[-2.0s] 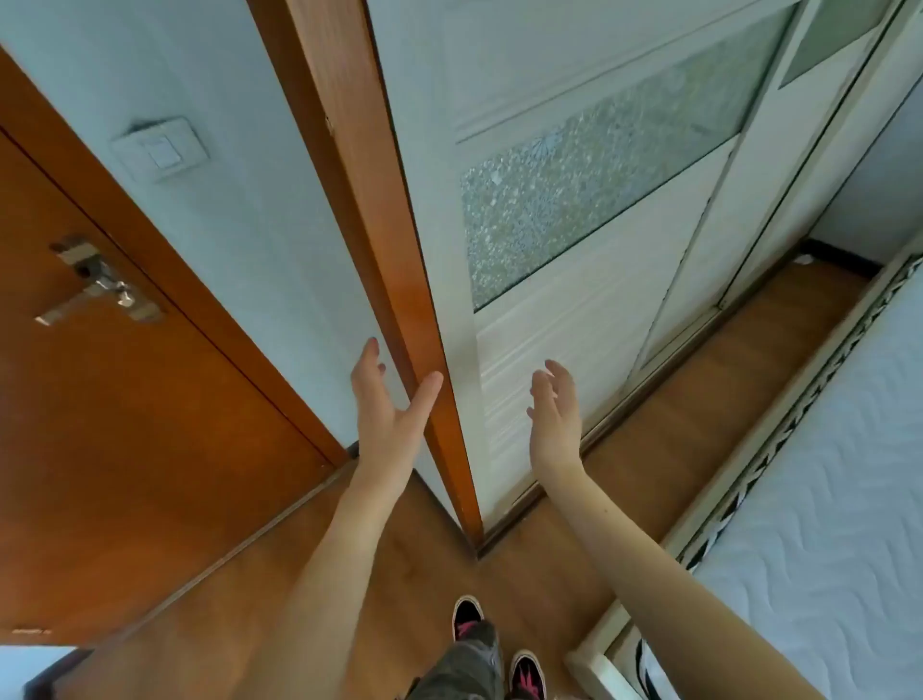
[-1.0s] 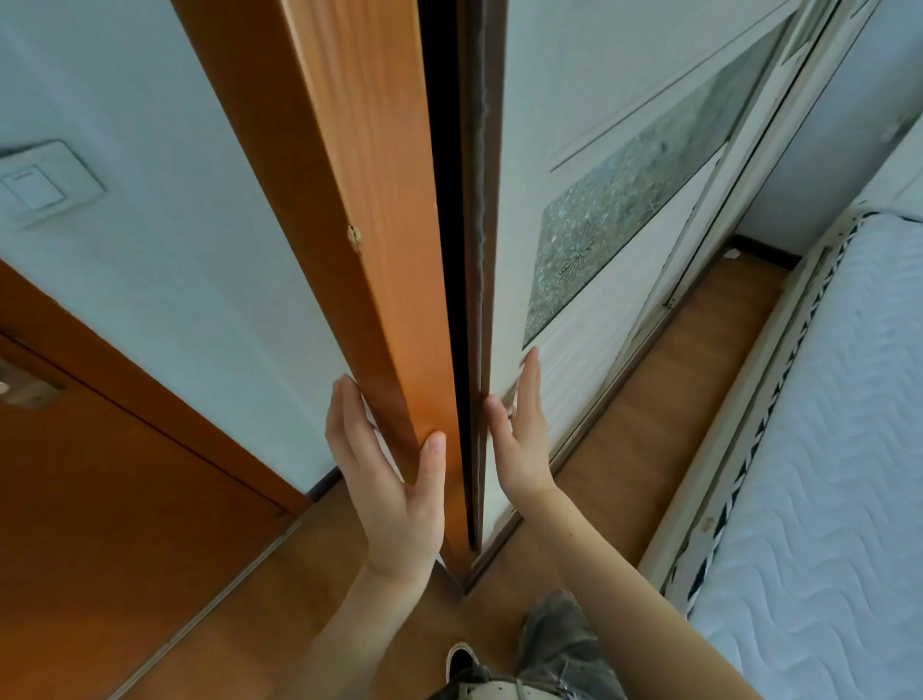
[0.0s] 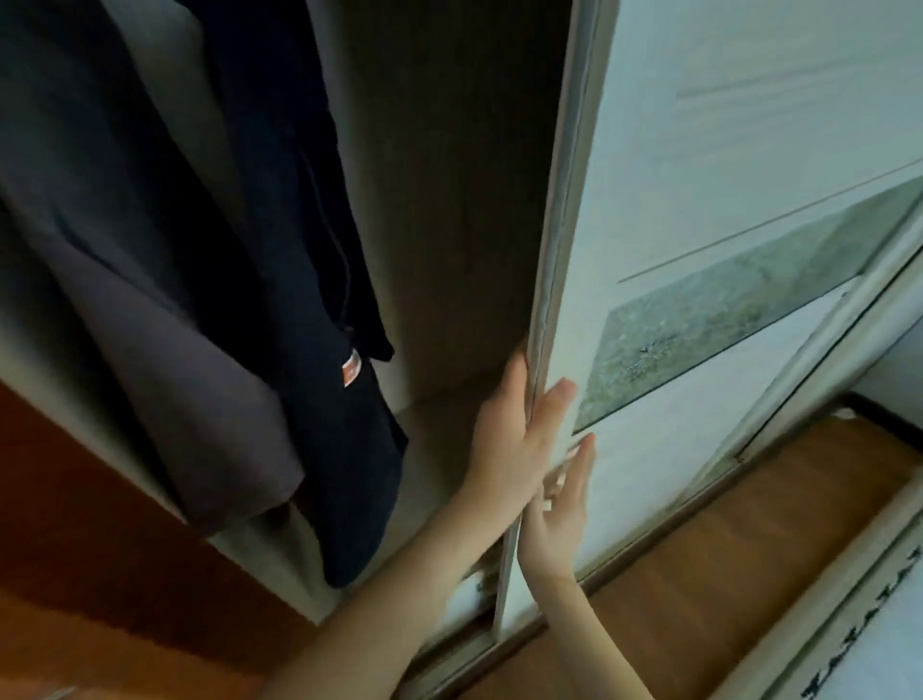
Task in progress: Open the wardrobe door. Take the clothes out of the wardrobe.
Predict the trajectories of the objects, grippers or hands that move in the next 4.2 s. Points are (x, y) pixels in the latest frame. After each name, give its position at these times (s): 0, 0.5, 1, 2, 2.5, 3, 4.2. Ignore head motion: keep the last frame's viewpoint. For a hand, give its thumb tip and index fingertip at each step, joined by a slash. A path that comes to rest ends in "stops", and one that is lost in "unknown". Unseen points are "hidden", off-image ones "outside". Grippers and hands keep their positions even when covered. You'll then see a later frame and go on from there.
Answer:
white sliding wardrobe door: (743, 296) (870, 236) (915, 214) hidden hidden hidden (902, 225)
gray-brown T-shirt on a blue hanger: (166, 361) (166, 361) (166, 361) (166, 361) (188, 325) (204, 272) (360, 656)
black printed shorts on a hanger: (310, 289) (310, 289) (310, 289) (310, 289) (297, 259) (343, 209) outside
left hand: (564, 381)/(543, 348) (712, 315)/(677, 321) (791, 277)/(770, 283) (340, 78)/(345, 55) outside outside (354, 628)/(353, 655)
right hand: (530, 467)/(589, 434) (664, 393)/(711, 367) (737, 348)/(765, 334) (412, 155)/(389, 144) outside outside outside

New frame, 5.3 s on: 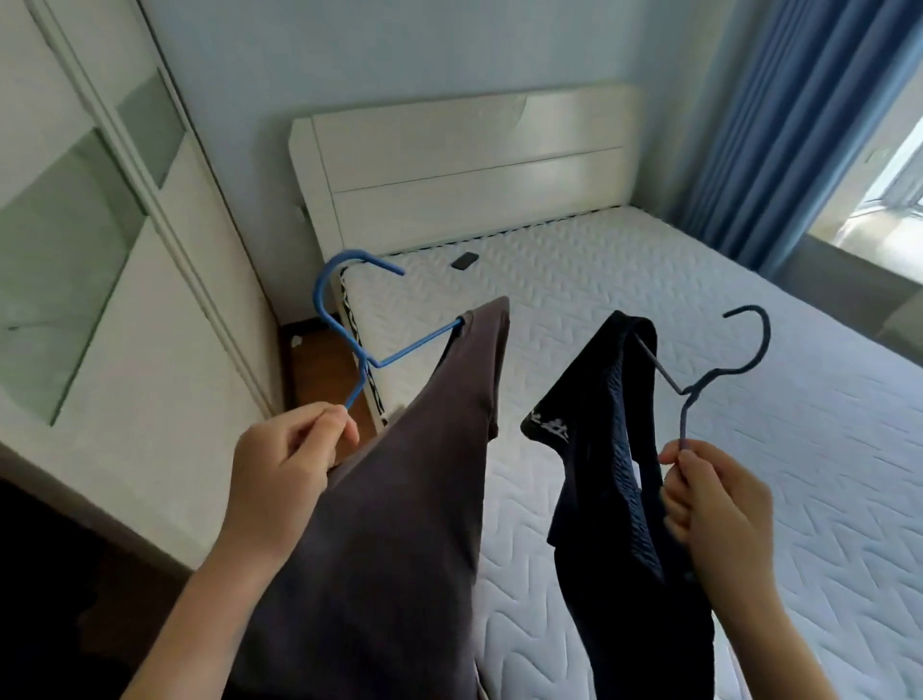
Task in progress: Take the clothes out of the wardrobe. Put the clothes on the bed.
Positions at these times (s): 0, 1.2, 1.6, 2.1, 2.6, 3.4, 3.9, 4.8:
gray-brown T-shirt on a blue hanger: (389, 548) (386, 231) (424, 190) (420, 183) (416, 178) (470, 292) (480, 303) (457, 221)
black printed shorts on a hanger: (620, 534) (464, 270) (471, 245) (391, 276) (378, 274) (492, 364) (509, 387) (498, 393)
left hand: (338, 408)/(357, 446) (389, 169)/(389, 180) (435, 129)/(432, 140) unknown
right hand: (681, 457)/(660, 470) (526, 256)/(512, 251) (524, 234)/(511, 227) (402, 229)/(395, 218) (413, 236)/(409, 224) (550, 340)/(549, 332) (572, 360)/(568, 355) (506, 263)/(505, 258)

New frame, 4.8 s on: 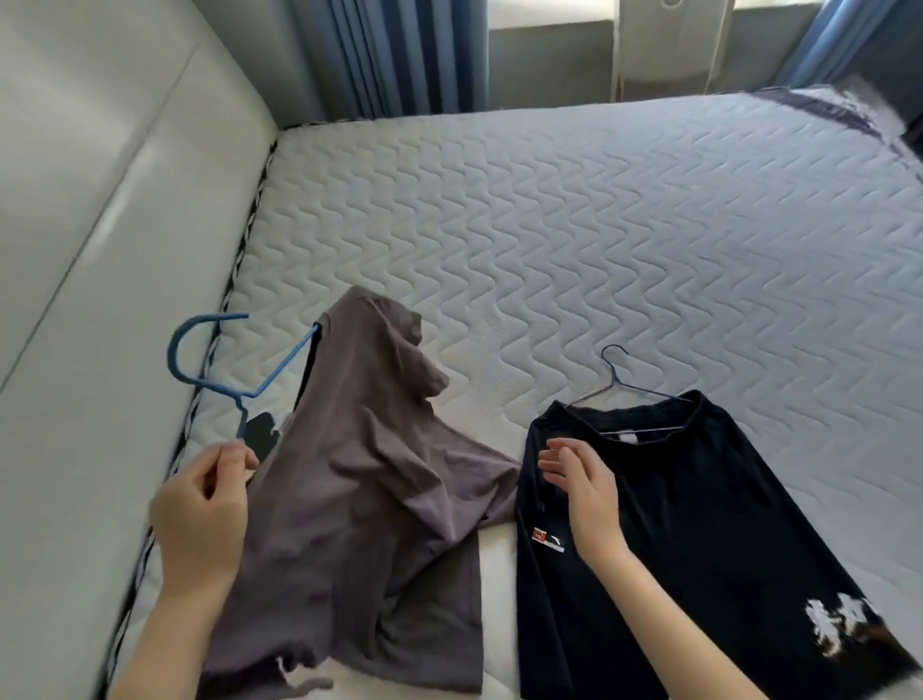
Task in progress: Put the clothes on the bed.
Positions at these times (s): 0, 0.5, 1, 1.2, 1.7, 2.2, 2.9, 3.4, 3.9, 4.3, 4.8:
gray-brown T-shirt on a blue hanger: (361, 520) outside hidden hidden hidden hidden hidden hidden hidden hidden hidden
right hand: (563, 455)/(545, 450) outside outside outside outside outside unknown

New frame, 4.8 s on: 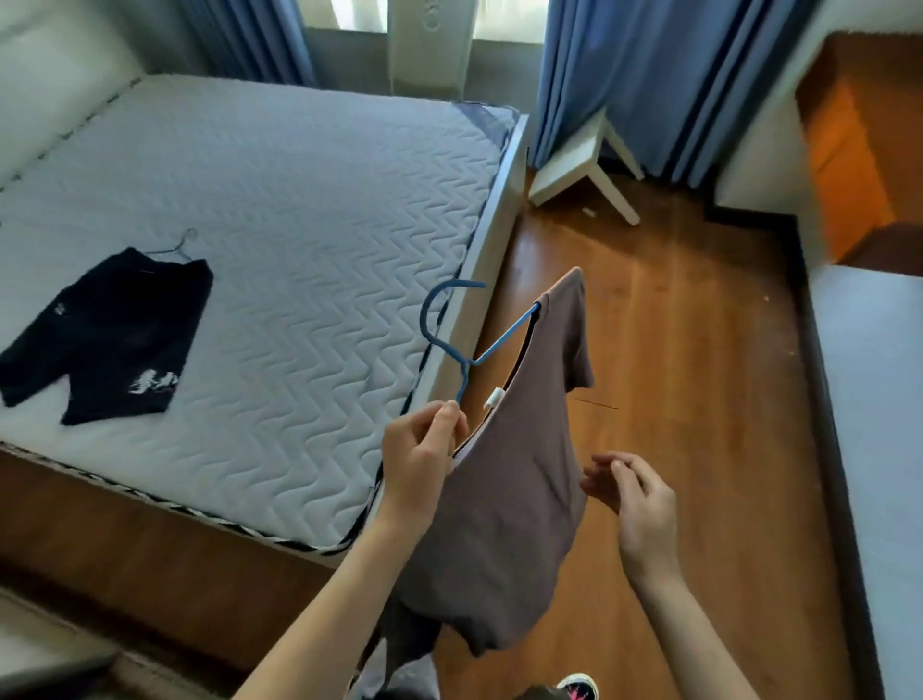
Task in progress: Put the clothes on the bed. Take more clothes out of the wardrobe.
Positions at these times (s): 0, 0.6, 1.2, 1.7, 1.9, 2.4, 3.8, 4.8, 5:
gray-brown T-shirt on a blue hanger: (505, 512) (282, 324) (294, 365) (285, 361) (288, 362) (295, 367) (82, 448) stops
left hand: (451, 405)/(470, 439) (209, 303)/(217, 312) (179, 357)/(192, 362) (174, 350)/(185, 358) (185, 355)/(185, 357) (234, 390)/(225, 381) outside outside outside
right hand: (617, 465)/(592, 463) (353, 336)/(361, 318) (308, 372)/(312, 355) (301, 372)/(303, 354) (304, 374)/(304, 355) (303, 375)/(305, 357) (37, 674)/outside outside outside

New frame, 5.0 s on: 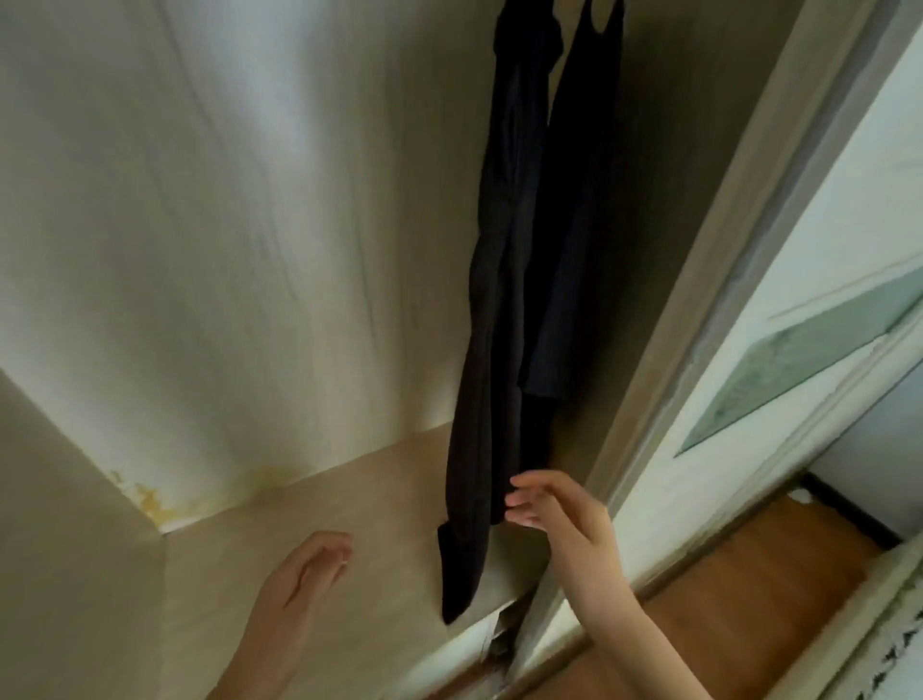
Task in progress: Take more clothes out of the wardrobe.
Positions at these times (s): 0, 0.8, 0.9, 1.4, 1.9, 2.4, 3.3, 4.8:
black trousers on a purple hanger: (493, 289) (511, 256) (502, 247) (424, 190) (339, 531) outside hidden hidden
black Li-Ning T-shirt on a blue hanger: (565, 260) (585, 271) (585, 256) (535, 212) (485, 464) outside hidden hidden
left hand: (346, 549)/(364, 554) outside outside outside (252, 397)/(278, 419) outside unknown
right hand: (539, 495)/(510, 490) outside outside outside (416, 347)/(419, 376) outside unknown

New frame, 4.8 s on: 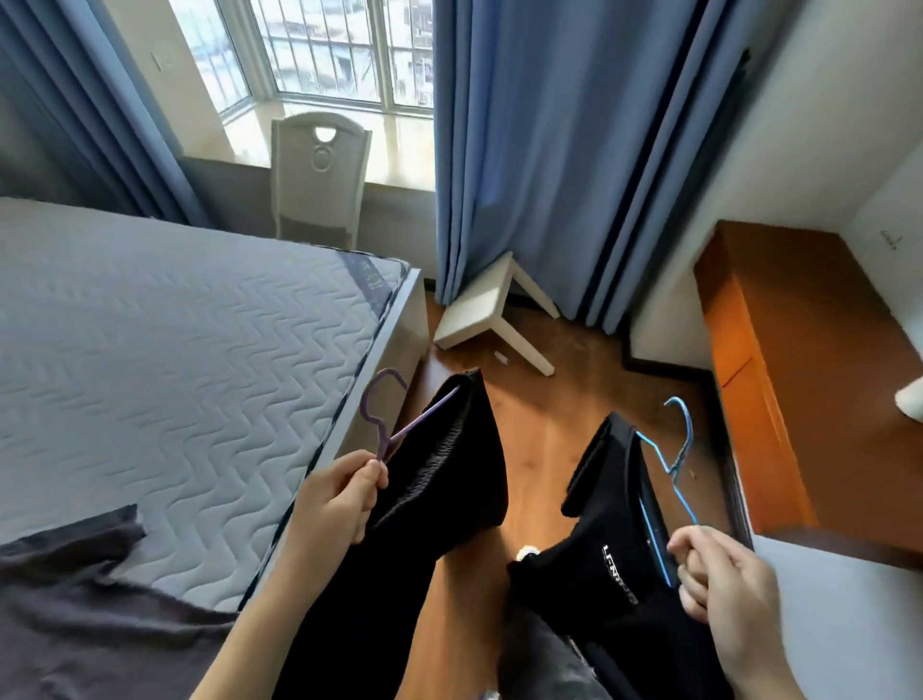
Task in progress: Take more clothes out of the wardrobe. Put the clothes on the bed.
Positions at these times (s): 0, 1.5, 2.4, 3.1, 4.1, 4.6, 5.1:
black trousers on a purple hanger: (389, 556) (321, 207) (243, 315) (260, 343) (288, 286) stops
black Li-Ning T-shirt on a blue hanger: (606, 599) (433, 172) (288, 220) (284, 268) (370, 206) (428, 262) (332, 358)
left hand: (369, 464)/(380, 491) (260, 120)/(268, 129) (152, 248)/(157, 257) (166, 291)/(169, 296) (280, 265)/(282, 268) (367, 417)/(369, 408) (248, 620)/(254, 608)
right hand: (686, 535)/(672, 561) (441, 144)/(435, 145) (253, 243)/(245, 245) (249, 290)/(254, 300) (369, 175)/(368, 183) (396, 229)/(407, 238) (326, 292)/(327, 300)

